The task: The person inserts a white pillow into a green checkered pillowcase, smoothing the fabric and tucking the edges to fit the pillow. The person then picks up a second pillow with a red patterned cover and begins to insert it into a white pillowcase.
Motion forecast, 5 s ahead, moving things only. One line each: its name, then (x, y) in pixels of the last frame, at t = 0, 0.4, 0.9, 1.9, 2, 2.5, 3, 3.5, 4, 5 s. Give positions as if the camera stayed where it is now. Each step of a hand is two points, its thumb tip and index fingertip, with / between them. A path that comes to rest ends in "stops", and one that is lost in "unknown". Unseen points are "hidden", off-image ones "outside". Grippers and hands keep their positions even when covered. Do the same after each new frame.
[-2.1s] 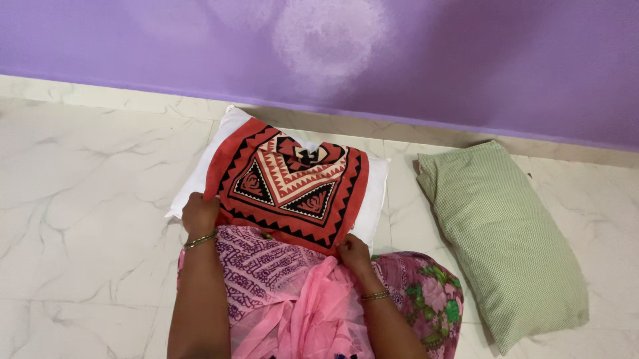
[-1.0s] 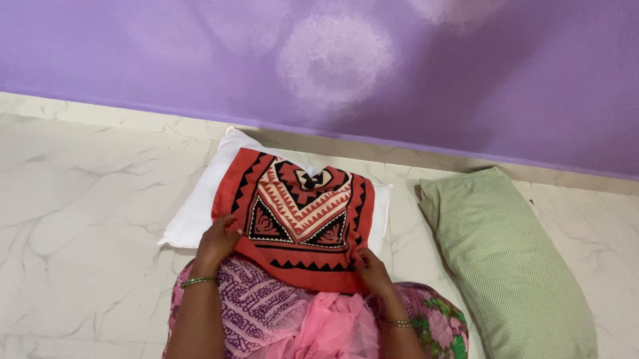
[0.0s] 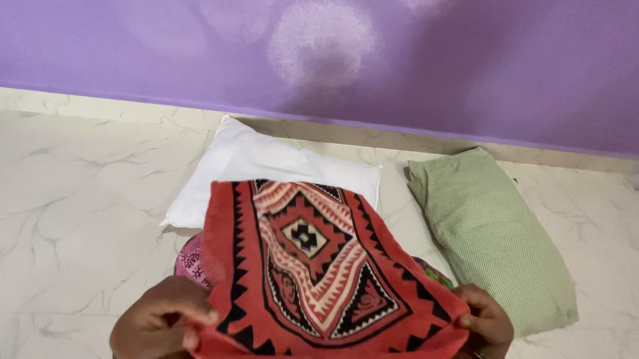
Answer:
red patterned pillowcase: (315, 274) (302, 300) (256, 176) (251, 207) (252, 205) (259, 208) (253, 204) (252, 200) (279, 211) (273, 211)
white pillow: (278, 177) (278, 177) (278, 177) (278, 177) (278, 177) (278, 177) (338, 194) (345, 208) (362, 250) (348, 256)
left hand: (202, 317)/(220, 292) (215, 322)/(220, 277) (230, 126)/(194, 84) (294, 231)/(287, 207) (299, 236)/(292, 214) (315, 294)/(319, 255) (300, 257)/(307, 242) (285, 232)/(286, 220) (289, 235)/(288, 231) (289, 235)/(289, 229)
right hand: (461, 317)/(451, 309) (542, 329)/(526, 321) (376, 135)/(374, 121) (325, 234)/(330, 216) (332, 233)/(339, 215) (357, 235)/(357, 253) (343, 235)/(350, 246) (360, 237)/(361, 251) (388, 303)/(397, 315) (377, 237)/(397, 226)

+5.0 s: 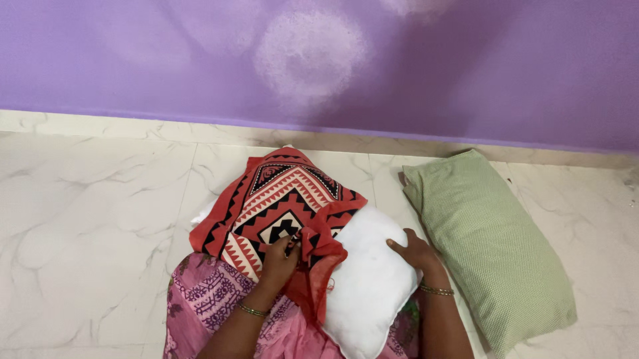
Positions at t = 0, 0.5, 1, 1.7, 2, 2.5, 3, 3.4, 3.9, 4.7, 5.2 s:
red patterned pillowcase: (282, 219) (301, 207) (311, 215) (304, 220) (305, 219) (312, 213) (312, 158) (298, 173) (346, 242) (324, 198) (323, 201)
white pillow: (359, 267) (355, 274) (366, 297) stops
left hand: (298, 244)/(298, 238) (265, 220)/(265, 202) (340, 257)/(331, 231) (334, 277)/(329, 246) (335, 274)/(328, 243) (321, 228)/(313, 225) (285, 119)/(291, 109) (266, 121)/(274, 110) (274, 229)/(296, 210) (281, 203)/(265, 199) (261, 205)/(251, 199)
right hand: (387, 243)/(406, 231) (412, 248)/(418, 252) (403, 265)/(407, 243) (342, 224)/(342, 222) (343, 225)/(339, 220) (338, 225)/(339, 216) (343, 210)/(354, 188) (355, 215)/(348, 201) (511, 188)/(498, 189) (336, 214)/(336, 207) (343, 214)/(344, 210)

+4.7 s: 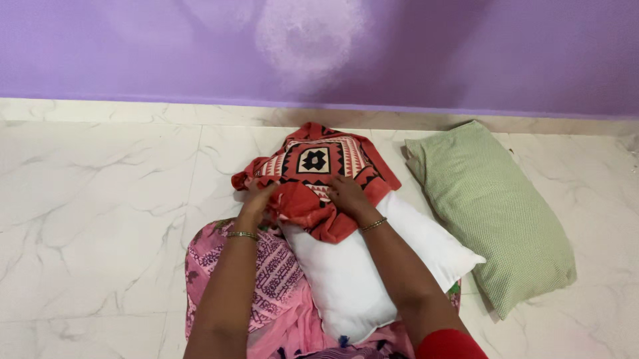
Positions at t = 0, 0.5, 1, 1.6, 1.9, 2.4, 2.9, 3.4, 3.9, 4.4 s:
red patterned pillowcase: (318, 177) (317, 180) (314, 172) (305, 181) (272, 156) (267, 163) (177, 82) (269, 172) (264, 181) (274, 179)
left hand: (275, 184)/(259, 182) (256, 188)/(246, 182) (226, 174)/(219, 168) (187, 160)/(182, 156) (128, 138)/(110, 139) (107, 135)/(91, 131) outside (353, 189)/(354, 172) (303, 209)/(299, 200) (293, 183)/(279, 172)
right hand: (330, 191)/(330, 185) (338, 191)/(338, 187) (331, 216)/(323, 201) (323, 233)/(313, 222) (370, 160)/(366, 151) (398, 126)/(391, 117) (294, 154)/(284, 139) (347, 158)/(340, 163) (361, 165)/(358, 166) (367, 175)/(371, 192)

